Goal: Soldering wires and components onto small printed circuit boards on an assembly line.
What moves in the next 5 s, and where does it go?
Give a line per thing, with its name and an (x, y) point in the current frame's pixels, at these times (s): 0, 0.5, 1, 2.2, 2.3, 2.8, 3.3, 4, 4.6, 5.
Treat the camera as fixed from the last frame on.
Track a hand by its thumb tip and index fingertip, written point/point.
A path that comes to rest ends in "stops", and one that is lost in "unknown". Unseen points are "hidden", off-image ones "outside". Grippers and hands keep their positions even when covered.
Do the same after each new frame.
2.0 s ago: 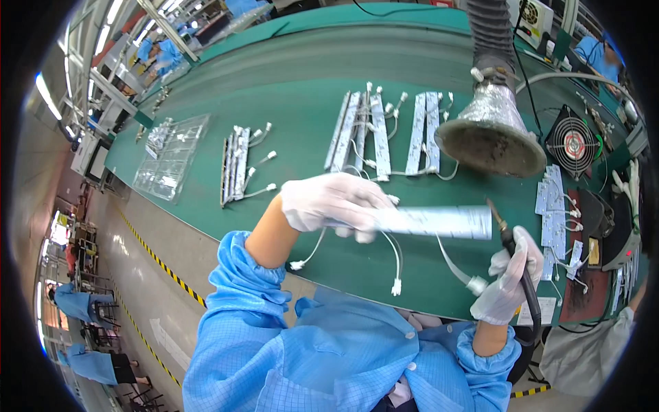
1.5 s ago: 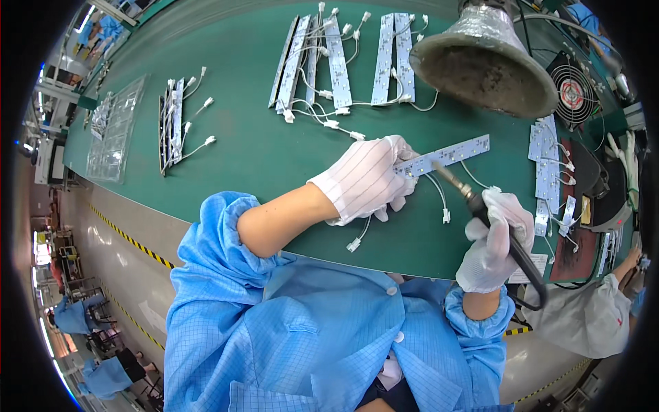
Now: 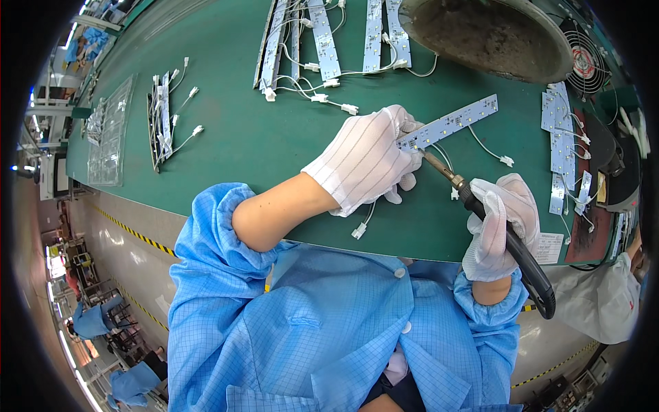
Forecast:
soldering iron with black handle: (480, 206) (499, 202) (499, 203) (497, 203) (496, 202) (506, 198) (511, 203) (502, 200) stops
LED circuit strip with white wires: (412, 141) (413, 158) (409, 153) (407, 147) (405, 147) (364, 177) (368, 171) (380, 186) stops
left hand: (413, 156)/(410, 141) (394, 177)/(371, 134) (428, 159)/(421, 142) (427, 156)/(417, 139) (425, 155)/(414, 140) (417, 158)/(372, 116) (427, 159)/(422, 128) (431, 159)/(427, 126) (427, 158)/(421, 129) (427, 156)/(416, 123)
right hand: (492, 209)/(489, 190) (494, 200)/(518, 188) (512, 205)/(516, 192) (508, 204)/(514, 191) (507, 202)/(513, 188) (519, 201)/(522, 187) (526, 213)/(532, 195) (519, 210)/(517, 185) (503, 196)/(523, 182) (504, 196)/(524, 187)

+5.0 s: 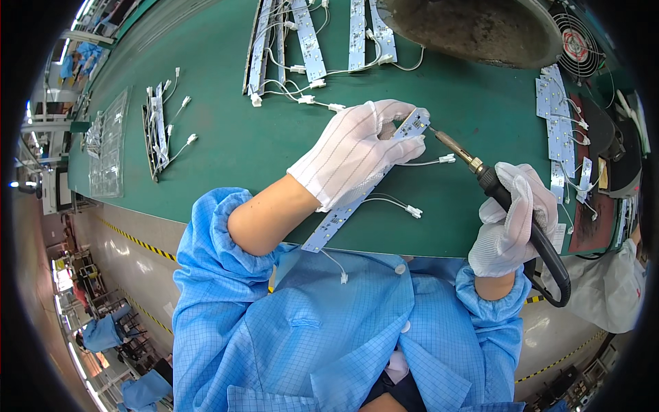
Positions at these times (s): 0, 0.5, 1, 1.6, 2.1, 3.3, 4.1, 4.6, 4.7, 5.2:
soldering iron with black handle: (496, 190) (489, 192) (503, 180) (499, 173) (500, 176) (537, 167) (480, 200) (485, 205) (482, 206) (474, 211)
LED circuit strip with white wires: (368, 181) (368, 183) (326, 178) (142, 143) (142, 145) (145, 140) stops
LED circuit strip with white wires: (250, 45) (250, 45) (250, 45) (250, 45) (250, 45) (382, 142) (409, 146) stops
left hand: (418, 150)/(406, 118) (416, 159)/(410, 122) (337, 191)/(321, 156) (145, 121)/(144, 116) (134, 96)/(135, 96) (392, 162)/(392, 136) (411, 156)/(403, 133) (408, 162)/(399, 131) stops
right hand: (499, 187)/(519, 176) (494, 193)/(510, 173) (499, 180)/(508, 160) (499, 176)/(521, 160) (502, 176)/(508, 152) (549, 172)/(543, 139) (494, 195)/(495, 183) (500, 204)/(498, 188) (500, 205)/(495, 189) (493, 208)/(486, 197)

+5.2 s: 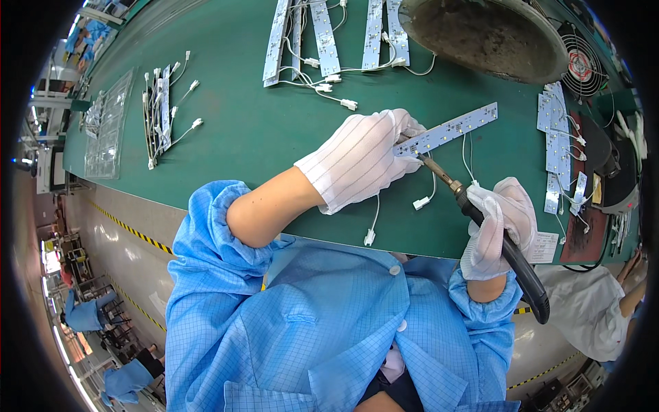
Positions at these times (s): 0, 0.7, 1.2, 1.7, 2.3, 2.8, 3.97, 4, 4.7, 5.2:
soldering iron with black handle: (475, 213) (498, 202) (488, 204) (491, 206) (497, 204) (491, 205) (501, 201) (501, 202) (504, 201) (498, 201)
LED circuit strip with white wires: (411, 146) (403, 154) (406, 157) (406, 156) (402, 153) (402, 152) (379, 186) stops
left hand: (413, 162)/(406, 132) (422, 158)/(414, 144) (427, 160)/(414, 142) (425, 162)/(412, 144) (425, 157)/(405, 143) (421, 157)/(403, 142) (434, 160)/(429, 140) (435, 161)/(429, 141) (429, 152)/(425, 132) (430, 155)/(429, 134)
right hand: (493, 211)/(487, 200) (514, 202)/(524, 189) (502, 203)/(504, 193) (505, 207)/(508, 190) (496, 203)/(517, 194) (494, 205)/(509, 192) (515, 204)/(520, 187) (515, 203)/(520, 187) (519, 204)/(527, 190) (500, 203)/(522, 193)

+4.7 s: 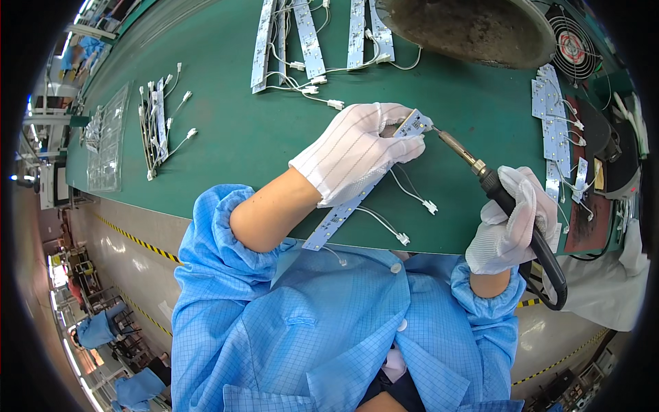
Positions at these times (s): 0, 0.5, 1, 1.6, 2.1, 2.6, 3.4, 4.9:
soldering iron with black handle: (498, 193) (491, 193) (507, 189) (501, 187) (503, 186) (497, 204) (502, 217) (618, 236)
LED circuit strip with white wires: (368, 180) (368, 182) (365, 178) (149, 149) (149, 120) hidden hidden hidden
bunch of wired LED circuit strips: (155, 125) (155, 125) (155, 125) (155, 125) (155, 125) (151, 119) outside outside
left hand: (418, 147)/(414, 126) (419, 150)/(419, 128) (407, 146)/(393, 103) (154, 125)/(159, 111) (186, 119)/(169, 137) (158, 143)/(146, 119) outside (245, 35)/(241, 32)
right hand: (515, 195)/(521, 179) (494, 195)/(516, 182) (521, 189)/(523, 178) (504, 191)/(528, 170) (511, 178)/(519, 160) (474, 175)/(470, 158) (483, 210)/(492, 191) (612, 230)/(621, 219)

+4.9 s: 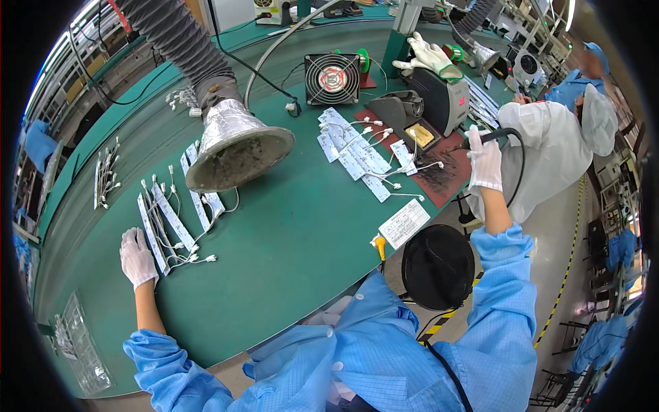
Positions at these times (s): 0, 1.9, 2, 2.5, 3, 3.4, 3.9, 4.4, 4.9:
soldering iron with black handle: (480, 139) (473, 128) (491, 130) (483, 130) (492, 133) (463, 129) (412, 163) (360, 217) (363, 219)
bunch of wired LED circuit strips: (187, 100) (187, 100) (187, 100) (187, 100) (187, 100) (187, 100) (187, 100) (187, 100) (152, 118)
left hand: (138, 233)/(134, 231) (132, 241)/(127, 237) (134, 240)/(129, 234) (136, 240)/(129, 234) (137, 241)/(132, 233) (141, 240)/(135, 231) (144, 235)/(140, 232) (131, 166)/(129, 179) (181, 123)/(153, 122)
right hand: (472, 142)/(470, 128) (464, 128)/(469, 128) (477, 128)/(481, 134) (472, 127)/(474, 134) (498, 120)/(488, 127) (459, 106)/(467, 123) (398, 155)/(394, 147) (353, 233)/(344, 227) (355, 237)/(345, 226)

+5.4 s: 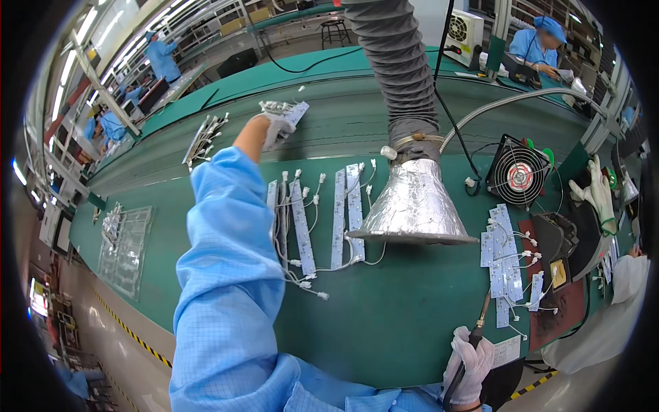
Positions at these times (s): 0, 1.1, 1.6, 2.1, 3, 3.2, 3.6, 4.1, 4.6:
bunch of wired LED circuit strips: (285, 117) (199, 261) (202, 252) (206, 256) (232, 227) (260, 227) stops
LED circuit strip with white wires: hidden hidden hidden hidden hidden hidden (245, 230) (246, 226) (161, 205)
left hand: (294, 130)/(289, 134) (218, 261)/(189, 244) (227, 250)/(225, 239) (207, 261)/(224, 247) (253, 254)/(249, 254) (260, 271)/(270, 259) (233, 251)/(234, 231) (250, 232)/(238, 240) (184, 213)/(184, 214)
right hand: (457, 347)/(458, 343) (465, 336)/(464, 327) (466, 337)/(464, 328) (466, 339)/(464, 330) (467, 339)/(463, 330) (467, 341)/(463, 332) (468, 338)/(464, 330) (456, 339)/(454, 333) (467, 337)/(473, 321)

